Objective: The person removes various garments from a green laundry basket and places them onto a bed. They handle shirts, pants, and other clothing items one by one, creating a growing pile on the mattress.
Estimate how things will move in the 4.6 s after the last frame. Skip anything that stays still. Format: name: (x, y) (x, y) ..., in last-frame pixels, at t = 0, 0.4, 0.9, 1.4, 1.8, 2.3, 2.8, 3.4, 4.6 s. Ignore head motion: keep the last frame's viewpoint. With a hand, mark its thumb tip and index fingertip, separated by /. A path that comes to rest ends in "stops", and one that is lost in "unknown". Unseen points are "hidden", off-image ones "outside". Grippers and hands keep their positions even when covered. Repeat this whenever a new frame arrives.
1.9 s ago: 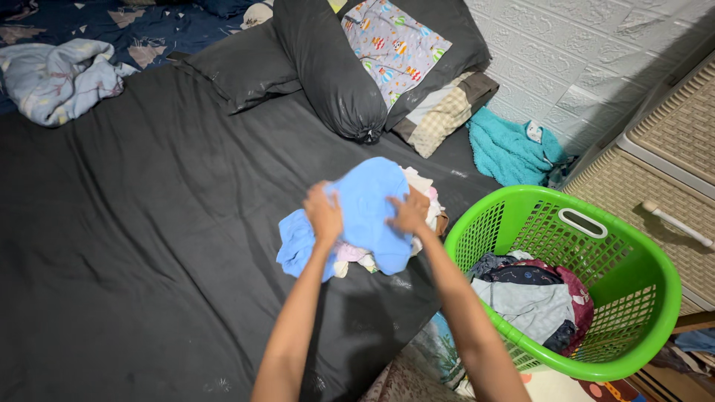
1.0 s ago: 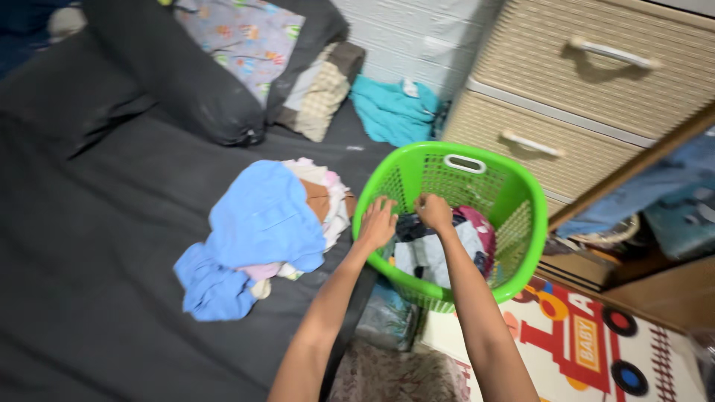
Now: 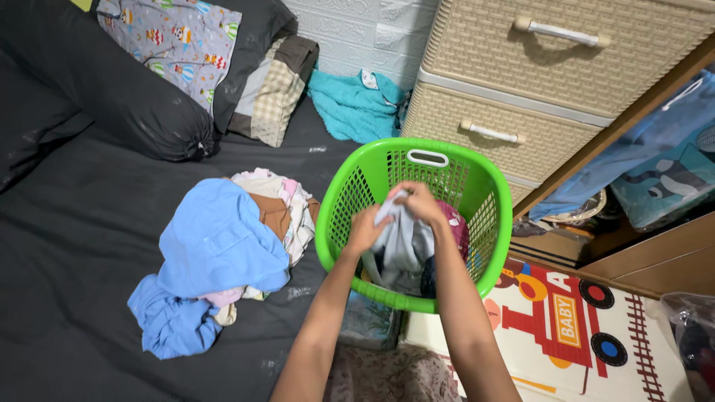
light gray garment with navy trim: (402, 237) (400, 248) (393, 241) (299, 239) (182, 268) (202, 259) (194, 279) (210, 265) (210, 265)
navy patterned garment: (418, 275) (418, 275) (418, 275) (418, 275) (418, 275) (418, 275) (418, 275) (418, 275) (396, 271)
maroon patterned garment: (452, 223) (452, 223) (452, 223) (452, 223) (452, 223) (452, 223) (452, 223) (452, 223) (429, 232)
left hand: (392, 220)/(385, 209) (374, 208)/(370, 201) (368, 199)/(360, 197) (322, 199)/(296, 172) (168, 213)/(157, 200) (162, 240)/(149, 229) (238, 243)/(232, 229) (385, 217)/(388, 213) (388, 230)/(385, 204)
right hand: (399, 203)/(393, 196) (412, 239)/(417, 234) (412, 199)/(408, 194) (314, 193)/(302, 156) (209, 196)/(177, 172) (214, 207)/(205, 193) (269, 242)/(265, 224) (400, 204)/(399, 201) (427, 203)/(430, 197)

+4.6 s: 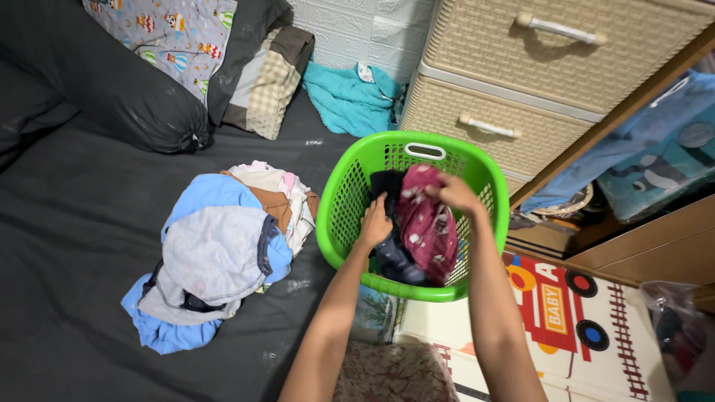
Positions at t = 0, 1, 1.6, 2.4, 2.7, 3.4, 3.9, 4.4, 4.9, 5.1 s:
navy patterned garment: (397, 259) (371, 250) (387, 216) (405, 188) (426, 195) (433, 199) (489, 134) (413, 214) (385, 170) (378, 141)
maroon patterned garment: (428, 221) (440, 231) (443, 236) (430, 234) (447, 247) (457, 331) stops
black garment: (387, 185) (387, 185) (387, 185) (432, 175) (458, 187) (426, 261) stops
left hand: (388, 219)/(385, 193) (392, 197)/(389, 208) (371, 204)/(368, 206) (390, 238)/(386, 202) (403, 227)/(396, 199) (415, 150)/(423, 128) (420, 216)/(393, 166) (390, 121)/(395, 80) (296, 122)/(282, 98) (307, 102)/(291, 95)
right hand: (428, 191)/(430, 186) (413, 204)/(414, 197) (383, 258)/(387, 224) (438, 158)/(437, 164) (468, 163)/(464, 162) (420, 197)/(439, 154) (555, 58)/(545, 44) (425, 204)/(434, 138) (442, 145)/(445, 144) (433, 73)/(422, 80)

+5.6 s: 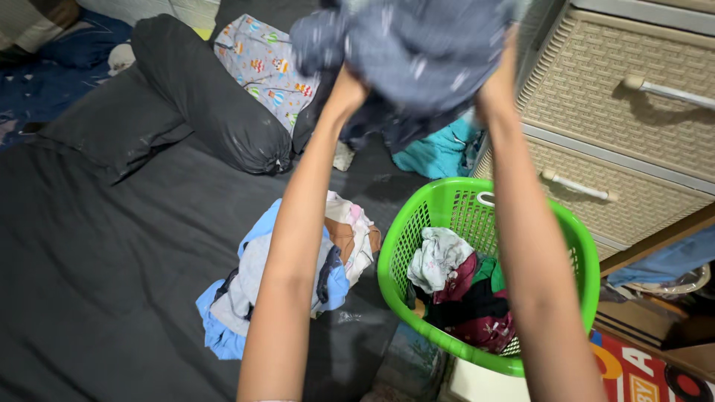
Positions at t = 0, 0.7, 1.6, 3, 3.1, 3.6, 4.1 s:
navy patterned garment: (413, 61) (373, 136) (382, 189) stops
white patterned garment: (438, 257) (438, 257) (446, 254) (408, 85) (387, 104) (369, 168) (369, 168)
left hand: (373, 71)/(369, 46) (357, 138)/(337, 116) (430, 237)/(429, 223) (363, 81)/(339, 50) (363, 134)/(347, 102) (413, 202)/(410, 191) (451, 245)/(450, 242)
right hand: (510, 28)/(496, 17) (414, 159)/(422, 132) (457, 238)/(463, 235) (456, 57)/(480, 38) (410, 119)/(421, 95) (445, 204)/(444, 201) (465, 290)/(465, 287)

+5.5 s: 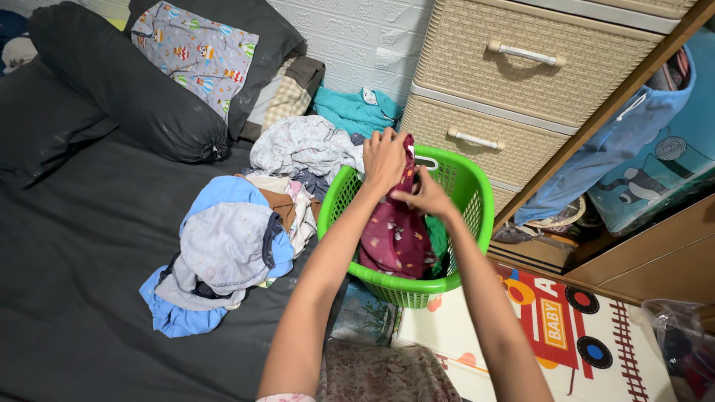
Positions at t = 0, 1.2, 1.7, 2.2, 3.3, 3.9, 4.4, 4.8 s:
maroon patterned garment: (394, 223) (397, 184) (421, 128) (428, 125) (326, 45) (298, 144) stops
dusty blue-gray garment: hidden (367, 239) (367, 239) (367, 239) (367, 239) (367, 239) (375, 241) (390, 191)
left hand: (402, 150)/(405, 136) (385, 151)/(388, 143) (410, 160)/(387, 133) (385, 138)/(389, 124) (297, 88)/(281, 64) (348, 173)/(346, 163) (365, 218)/(364, 209) (370, 224)/(363, 189)
right hand: (397, 196)/(412, 179) (420, 172)/(429, 152) (436, 103)/(433, 100) (461, 83)/(469, 74) (352, 57)/(361, 33) (365, 172)/(367, 171) (367, 247)/(374, 240) (406, 157)/(414, 166)

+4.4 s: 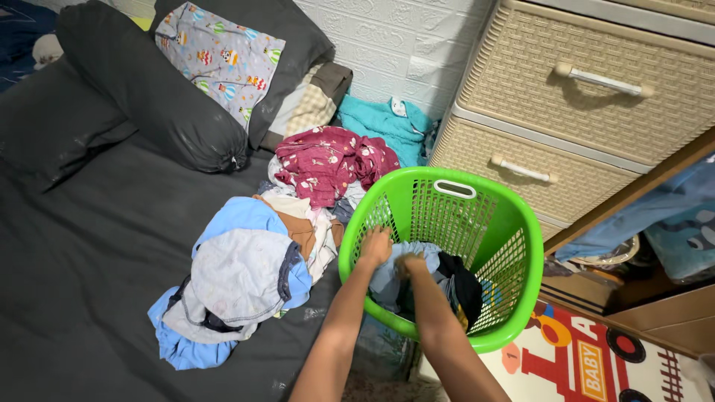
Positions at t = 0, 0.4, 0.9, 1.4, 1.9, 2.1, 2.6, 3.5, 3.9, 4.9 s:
dusty blue-gray garment: (400, 268) (424, 219) (434, 211) (339, 88) (281, 158) (305, 177) stops
dark gray-green garment: (411, 286) (411, 286) (411, 286) (411, 286) (411, 286) (411, 286) (401, 278) (429, 272) (416, 260) (416, 198)
left hand: (390, 242)/(389, 231) (396, 250)/(390, 210) (412, 188)/(410, 176) (338, 100)/(310, 82) (344, 175)/(336, 154) (377, 199)/(377, 185) (390, 232)/(391, 224) (403, 253)/(407, 250) (411, 222)/(412, 216) (346, 147)/(345, 119)
right hand: (390, 273)/(397, 264) (443, 181)/(452, 192) (456, 189)/(490, 159) (385, 117)/(407, 84) (361, 175)/(366, 164) (386, 209)/(390, 200) (401, 271)/(405, 267) (437, 237)/(439, 240) (423, 243)/(430, 236) (468, 179)/(468, 188)

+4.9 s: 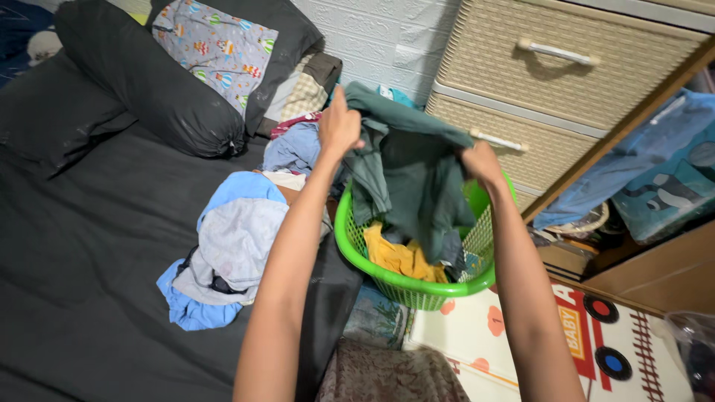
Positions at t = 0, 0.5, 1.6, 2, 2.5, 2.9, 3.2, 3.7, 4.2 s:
dark gray-green garment: (408, 162) (330, 54) (318, 145) stops
yellow garment: (402, 257) (402, 257) (403, 256) (426, 213) (420, 181) (386, 161) (356, 104) (316, 138) (324, 139)
left hand: (346, 114)/(345, 91) (293, 51)/(274, 25) (393, 225)/(393, 222) (417, 218)/(405, 216) (398, 133)/(401, 109) (336, 125)/(328, 117) (311, 62)/(320, 47) (303, 175)/(299, 148) (394, 184)/(393, 169)
right hand: (453, 145)/(454, 153) (375, 53)/(380, 31) (418, 234)/(424, 240) (451, 165)/(439, 162) (440, 185)/(450, 175) (441, 145)/(429, 153) (399, 59)/(398, 60) (354, 164)/(346, 149) (394, 194)/(394, 189)

